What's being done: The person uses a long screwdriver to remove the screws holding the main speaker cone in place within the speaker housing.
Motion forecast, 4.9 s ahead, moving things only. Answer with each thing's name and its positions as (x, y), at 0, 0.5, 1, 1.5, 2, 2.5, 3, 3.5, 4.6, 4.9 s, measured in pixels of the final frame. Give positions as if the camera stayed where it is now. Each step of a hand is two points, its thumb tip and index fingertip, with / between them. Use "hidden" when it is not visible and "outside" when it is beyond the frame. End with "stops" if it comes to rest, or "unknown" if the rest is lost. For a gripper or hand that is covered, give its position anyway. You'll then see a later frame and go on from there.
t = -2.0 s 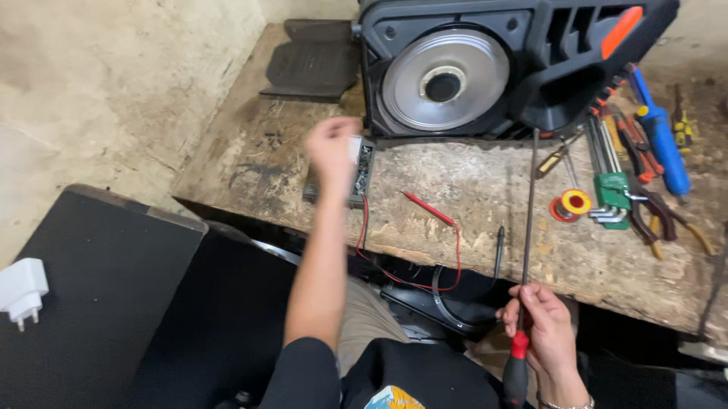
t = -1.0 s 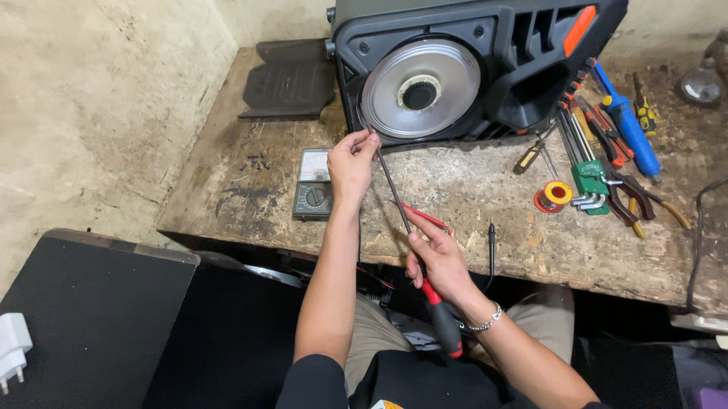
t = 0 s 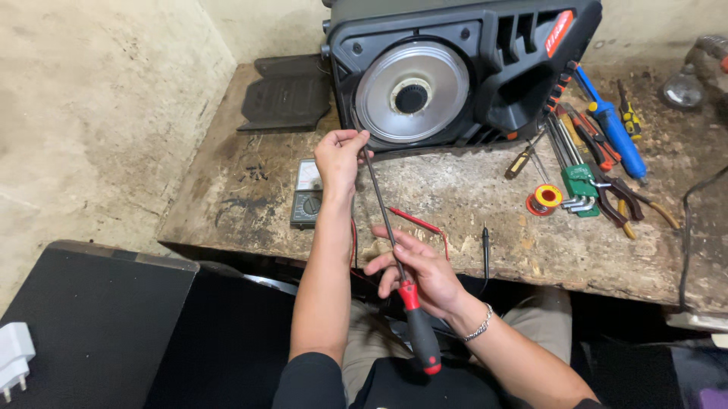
long screwdriver with red and black handle: (398, 259) (395, 262) (394, 261) (391, 262) (394, 266) (386, 268) (380, 267) (374, 265) (381, 271) (376, 272)
left hand: (366, 132)/(358, 133) (366, 139)/(359, 140) (366, 140)/(360, 141) (365, 140)/(359, 141) (361, 130)/(361, 131) (363, 132)/(363, 145) (360, 133)/(370, 140) (355, 134)/(369, 134) (359, 137)/(371, 143) (360, 135)/(366, 142)
right hand: (396, 248)/(376, 229) (393, 257)/(375, 237) (391, 257)/(375, 237) (389, 258)/(372, 236) (412, 289)/(369, 260) (404, 280)/(361, 265) (396, 280)/(362, 276) (390, 286)/(359, 278) (371, 296)/(372, 291) (388, 269)/(357, 277)

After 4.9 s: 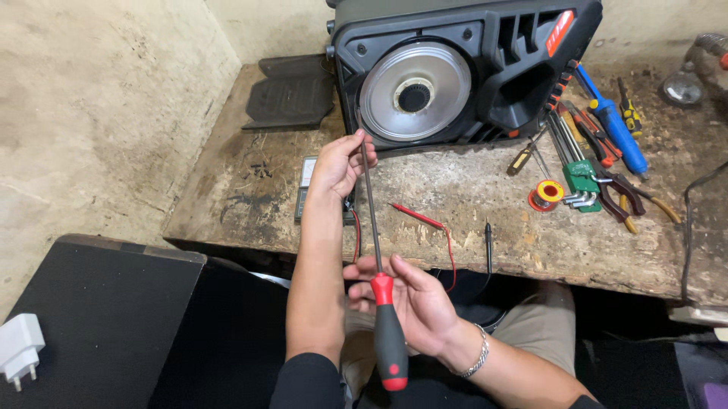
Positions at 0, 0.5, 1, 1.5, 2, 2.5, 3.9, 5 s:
long screwdriver with red and black handle: (379, 264) (383, 264) (392, 262) (444, 284) (465, 238) (480, 228) (532, 206) (545, 214)
left hand: (362, 130)/(369, 137) (364, 134)/(369, 139) (359, 110)/(366, 114) (284, 147)/(291, 148) (305, 141)/(300, 149) (435, 90)/(442, 85) (493, 94)/(492, 106) (496, 92)/(497, 109)
right hand: (390, 258)/(360, 266) (390, 250)/(374, 264) (385, 259)/(392, 267) (450, 298)/(433, 290) (469, 249)/(466, 216) (484, 243)/(479, 209) (542, 213)/(510, 182) (586, 218)/(551, 232)

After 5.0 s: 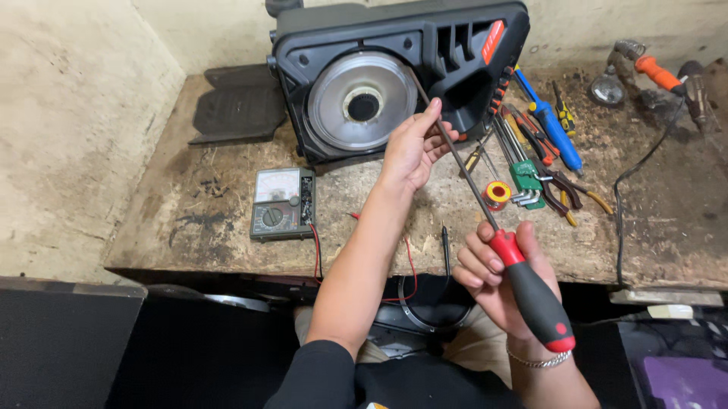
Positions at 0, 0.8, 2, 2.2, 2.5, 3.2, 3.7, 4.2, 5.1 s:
long screwdriver with red and black handle: (489, 218) (481, 222) (420, 272) (398, 265) (375, 238) (370, 234) (366, 228) (365, 233) (325, 249)
left hand: (438, 101)/(441, 116) (426, 98)/(442, 104) (304, 111)/(306, 112) (206, 181)/(208, 180) (220, 166)/(204, 171) (335, 117)/(330, 110) (336, 108)/(330, 101) (338, 108)/(333, 102) (316, 97)/(325, 109)
right hand: (522, 223)/(492, 238) (486, 206)/(477, 227) (426, 287)/(411, 273) (403, 276)/(394, 246) (380, 244)/(370, 214) (373, 240)/(364, 210) (370, 231)/(360, 203) (368, 236)/(356, 210) (323, 224)/(310, 231)

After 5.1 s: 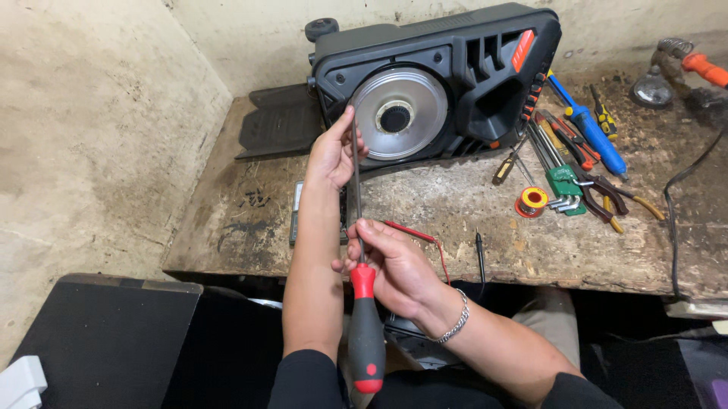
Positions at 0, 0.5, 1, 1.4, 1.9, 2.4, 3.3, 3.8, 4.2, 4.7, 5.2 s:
long screwdriver with red and black handle: (361, 250) (362, 241) (356, 234) (363, 236) (356, 240) (342, 241) (348, 249) (344, 255) (347, 259) (362, 259) (399, 250)
left hand: (351, 110)/(359, 121) (335, 91)/(336, 100) (326, 74)/(319, 53) (361, 133)/(357, 148) (350, 134)/(361, 140) (349, 123)/(357, 136) (345, 129)/(367, 128) (344, 135)/(365, 130) (346, 136)/(358, 135) (351, 133)/(361, 137) (349, 94)/(360, 93)
right hand: (359, 224)/(347, 230) (376, 267)/(342, 237) (347, 266)/(351, 252) (364, 242)/(348, 235) (363, 246)/(333, 248) (351, 251)/(333, 244) (346, 260)/(327, 263) (348, 242)/(327, 255) (353, 240)/(331, 252) (359, 236)/(341, 244) (390, 236)/(387, 242)

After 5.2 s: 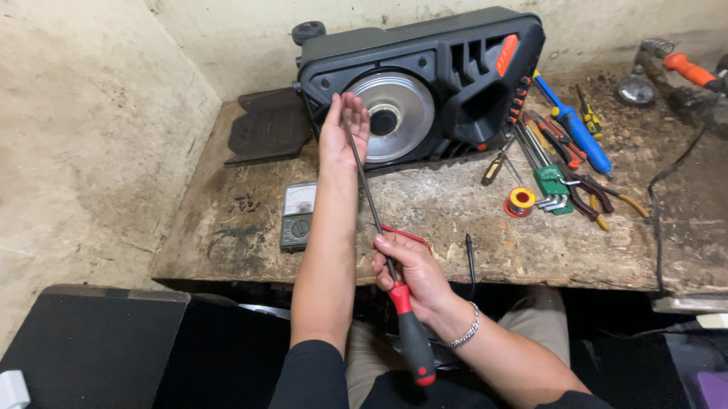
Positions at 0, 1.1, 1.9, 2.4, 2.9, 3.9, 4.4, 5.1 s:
long screwdriver with red and black handle: (387, 252) (579, 224) (568, 181) stops
left hand: (337, 96)/(348, 95) (259, 186)/(259, 200) (388, 186)/(380, 181) (386, 191)/(377, 182) (386, 175)/(380, 170) (389, 166)/(379, 160) (381, 166)/(365, 158) (384, 154)/(376, 139)
right hand: (378, 239)/(375, 244) (569, 226)/(566, 222) (418, 91)/(410, 75) (381, 83)/(378, 73) (381, 82)/(382, 77) (376, 76)/(384, 76) (476, 102)/(477, 85) (481, 159)/(504, 153)

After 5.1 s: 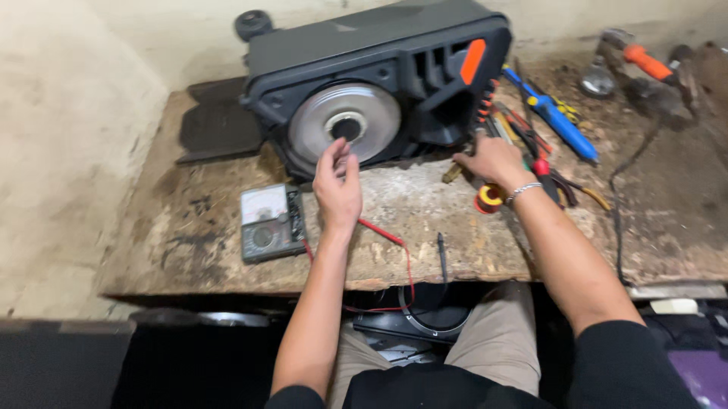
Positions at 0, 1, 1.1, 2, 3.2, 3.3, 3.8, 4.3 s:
silver speaker cone: (345, 125) (345, 125) (345, 125) (345, 125) (351, 134) (351, 139) (365, 182) (362, 176)
small screwdriver with brown and yellow handle: (458, 168) (387, 63) (369, 53) (358, 35) (363, 51) (376, 23) (384, 3) outside
left hand: (351, 157)/(342, 141) (318, 58)/(322, 35) (318, 60)/(322, 35) (327, 61)/(322, 32) (352, 105)/(328, 93) (354, 112)/(328, 104) (346, 133)/(330, 137) (365, 167)/(342, 166)
right hand: (453, 156)/(475, 148) (398, 72)/(396, 58) (382, 51)/(382, 46) (377, 27)/(376, 26) (395, 47)/(385, 40) (402, 29)/(394, 22) (405, 11)/outside (414, 4)/(415, 15)

